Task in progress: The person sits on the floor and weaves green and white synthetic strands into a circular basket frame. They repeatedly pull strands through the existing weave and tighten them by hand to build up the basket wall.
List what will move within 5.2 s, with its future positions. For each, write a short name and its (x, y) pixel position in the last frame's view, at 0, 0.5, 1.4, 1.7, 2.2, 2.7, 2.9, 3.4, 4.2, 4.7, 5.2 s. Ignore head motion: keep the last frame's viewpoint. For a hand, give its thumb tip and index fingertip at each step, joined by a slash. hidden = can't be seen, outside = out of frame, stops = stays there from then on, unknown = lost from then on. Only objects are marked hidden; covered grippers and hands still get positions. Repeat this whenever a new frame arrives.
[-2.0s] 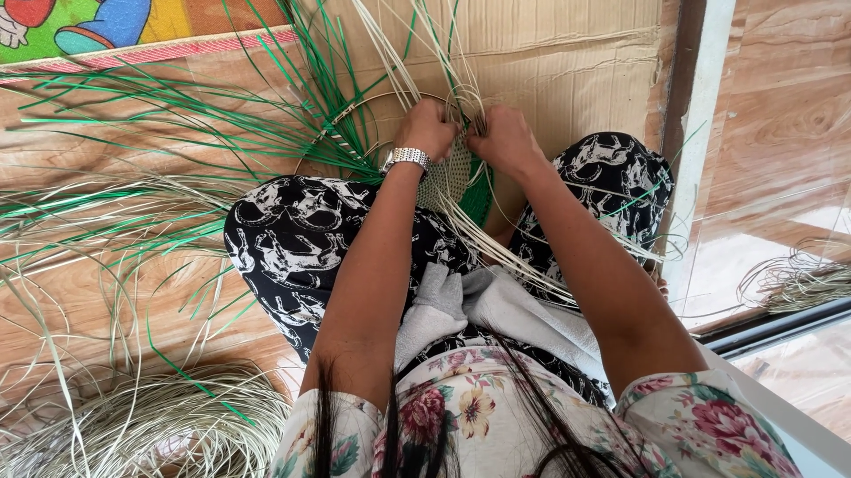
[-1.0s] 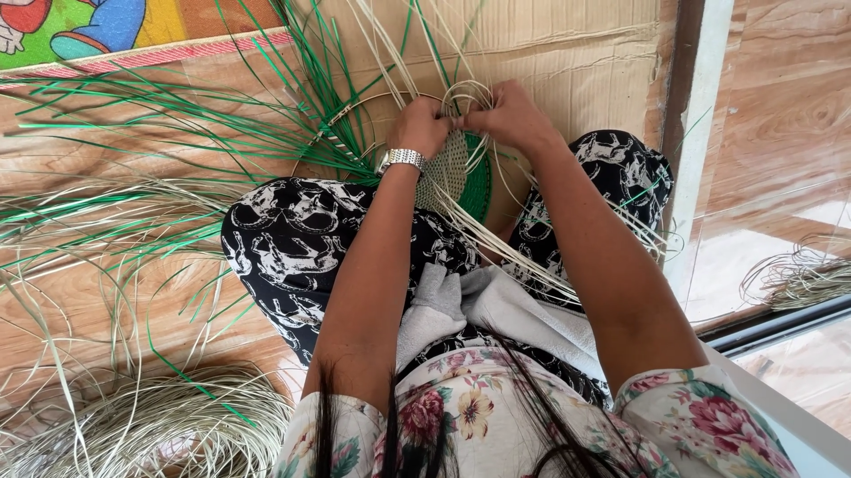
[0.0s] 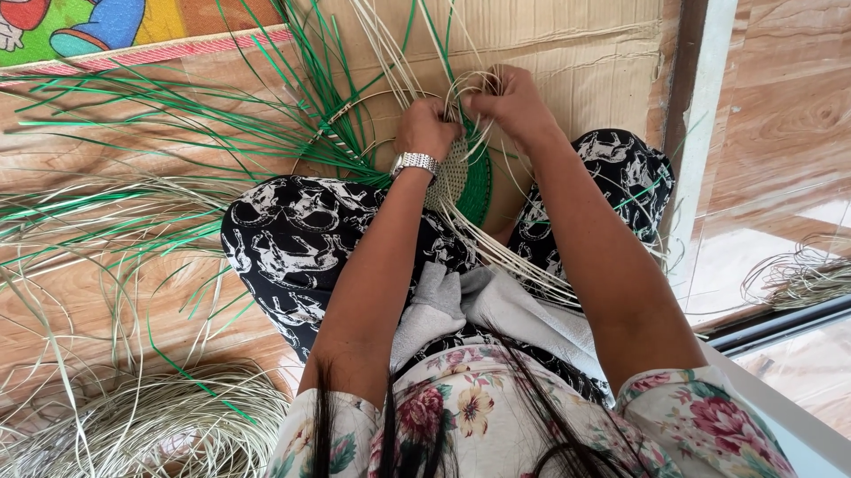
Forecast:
left hand: (461, 134)/(445, 133) (458, 116)/(450, 136) (456, 128)/(452, 138) (455, 128)/(452, 136) (456, 126)/(453, 137) (453, 130)/(455, 143) (456, 130)/(452, 141) (462, 132)/(448, 134) (463, 129)/(452, 134) (463, 129)/(452, 132) (459, 120)/(443, 130)
right hand: (467, 104)/(470, 98) (466, 115)/(470, 112) (479, 141)/(485, 143) (466, 137)/(476, 145) (485, 140)/(480, 130) (479, 134)/(496, 142) (471, 137)/(484, 130) (464, 105)/(463, 91) (470, 116)/(466, 104) (478, 104)/(483, 106) (463, 112)/(477, 107)

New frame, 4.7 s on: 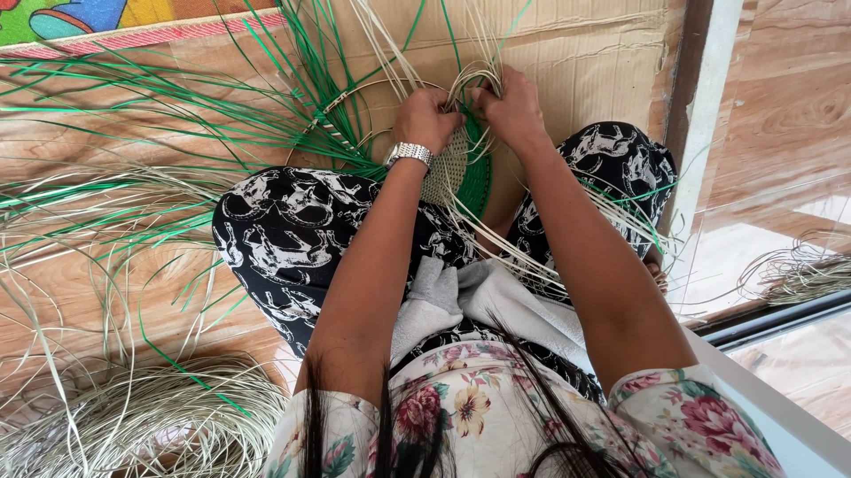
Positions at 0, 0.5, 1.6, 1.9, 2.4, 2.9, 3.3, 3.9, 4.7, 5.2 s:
bunch of white strands: (495, 240) (496, 236) (497, 242) (500, 241) (493, 252) (491, 251) (500, 239) (520, 216) outside outside
single green strand: hidden hidden hidden hidden hidden hidden hidden outside outside (558, 3)
left hand: (462, 120)/(451, 124) (458, 111)/(441, 121) (462, 112)/(453, 125) (465, 115)/(452, 121) (463, 101)/(459, 105) (461, 105)/(463, 95) (464, 115)/(451, 114) outside outside outside
right hand: (478, 95)/(483, 97) (462, 103)/(476, 97) (466, 99)/(471, 109) (462, 103)/(474, 98) (468, 121)/(477, 113) (467, 114)/(476, 108) (471, 86)/(478, 83) (529, 236)/(533, 230) (714, 127)/(711, 149) (495, 37)/(492, 47)

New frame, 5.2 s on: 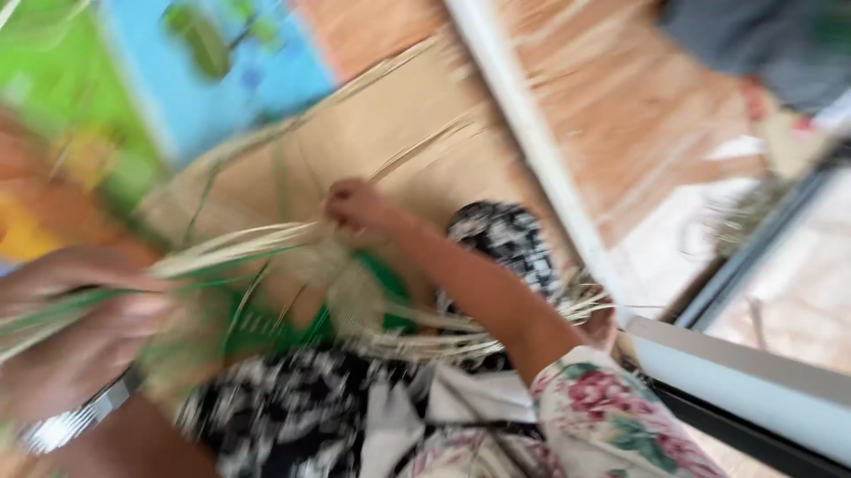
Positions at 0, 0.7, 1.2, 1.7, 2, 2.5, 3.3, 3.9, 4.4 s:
green and white woven basket on a ring frame: (359, 295) (380, 296) (382, 299) (384, 300) (378, 295) (374, 288) (382, 300) stops
bunch of white strands: (239, 246) (462, 334) (462, 334) (462, 334) (462, 334) (462, 334) (538, 361) (528, 354) (535, 360)
single green strand: (346, 174) (479, 178) (436, 205) (422, 201) (388, 190) (388, 186) stops
left hand: (135, 293)/(136, 279) (379, 253)/(377, 240) (371, 250)/(374, 237) (368, 249)/(367, 236) (363, 265)/(354, 237) (385, 273)/(362, 241) (397, 277)/(375, 243) stops
right hand: (330, 203)/(331, 210) (446, 235)/(444, 236) (366, 244)/(353, 236) (356, 245)/(359, 242) (358, 237)/(359, 234) (386, 248)/(390, 229) (579, 355)/(575, 364) (567, 346)/(561, 368) (574, 352)/(567, 374)

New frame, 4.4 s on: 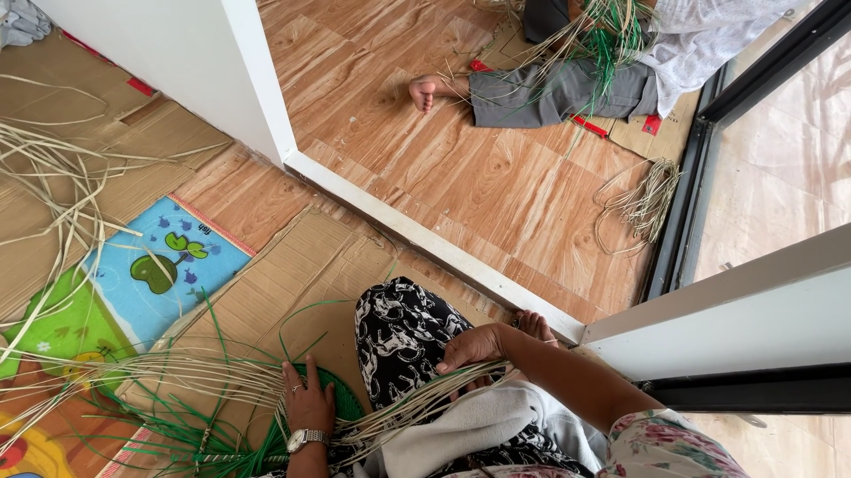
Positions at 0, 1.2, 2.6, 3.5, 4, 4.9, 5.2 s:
green and white woven basket on a ring frame: (324, 405) (327, 405) (294, 412) (297, 397) (288, 417) (288, 427) (295, 420)
bunch of white strands: (428, 396) (430, 394) (443, 395) (435, 395) (445, 381) stops
left hand: (331, 385)/(306, 357) (333, 385)/(310, 356) (343, 388)/(329, 367) (274, 414)/(274, 402) (304, 413)/(289, 377) (270, 403)/(258, 394) (277, 394)/(270, 397)
right hand: (436, 369)/(451, 395) (435, 366)/(449, 393) (445, 368)/(459, 379) (498, 392)/(490, 388) (358, 323)/(344, 308) (303, 424)/(279, 411) (295, 420)/(282, 416)

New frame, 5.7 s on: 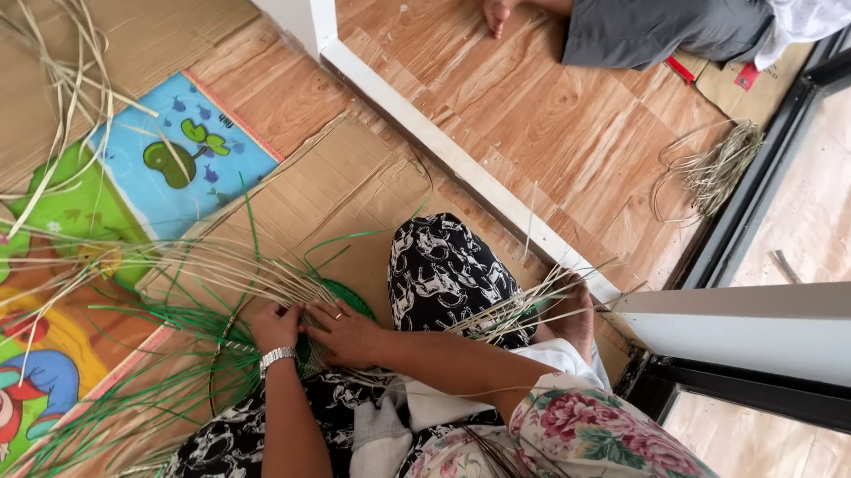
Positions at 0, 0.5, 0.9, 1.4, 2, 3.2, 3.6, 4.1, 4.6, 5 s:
bunch of white strands: (479, 325) (479, 325) (230, 288) (247, 282) stops
left hand: (298, 304)/(292, 310) (308, 295)/(302, 303) (169, 268)/(163, 272) (70, 364)/(7, 380) (344, 311)/(340, 291) (348, 308)/(335, 286) (347, 315)/(335, 285) (349, 327)/(334, 287) (347, 318)/(336, 286) (346, 318)/(336, 286)
right hand: (323, 360)/(306, 326) (331, 366)/(305, 328) (331, 369)/(305, 328) (329, 369)/(302, 327) (343, 366)/(324, 346) (355, 353)/(371, 337) (353, 350)/(368, 337) (351, 349)/(359, 334) stops

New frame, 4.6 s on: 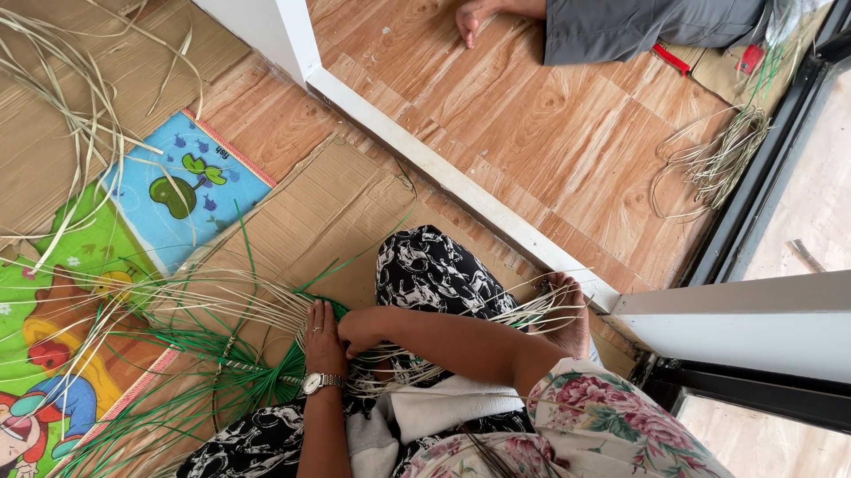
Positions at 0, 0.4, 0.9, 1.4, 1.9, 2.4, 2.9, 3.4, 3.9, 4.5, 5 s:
single green strand: (339, 268) (339, 268) (339, 268) (339, 268) (339, 268) (339, 268) (339, 268) (344, 274) (342, 257) (311, 224) (287, 233)
left hand: (341, 332)/(328, 301) (340, 332)/(329, 301) (341, 329)/(329, 301) (342, 331)/(329, 300) (340, 329)/(328, 298) (334, 324)/(326, 307) (336, 322)/(322, 304) (323, 327)/(312, 309) (317, 321)/(312, 306) (277, 247)/(280, 257) (259, 205)/(256, 219)
right hand: (343, 360)/(354, 347) (343, 362)/(353, 347) (345, 362)/(354, 347) (344, 360)/(354, 347) (344, 358)/(354, 346) (328, 366)/(335, 350) (331, 318)/(333, 308) (311, 302)/(308, 298) (316, 280)/(321, 282) (324, 288)/(324, 294) (308, 291)/(320, 287)

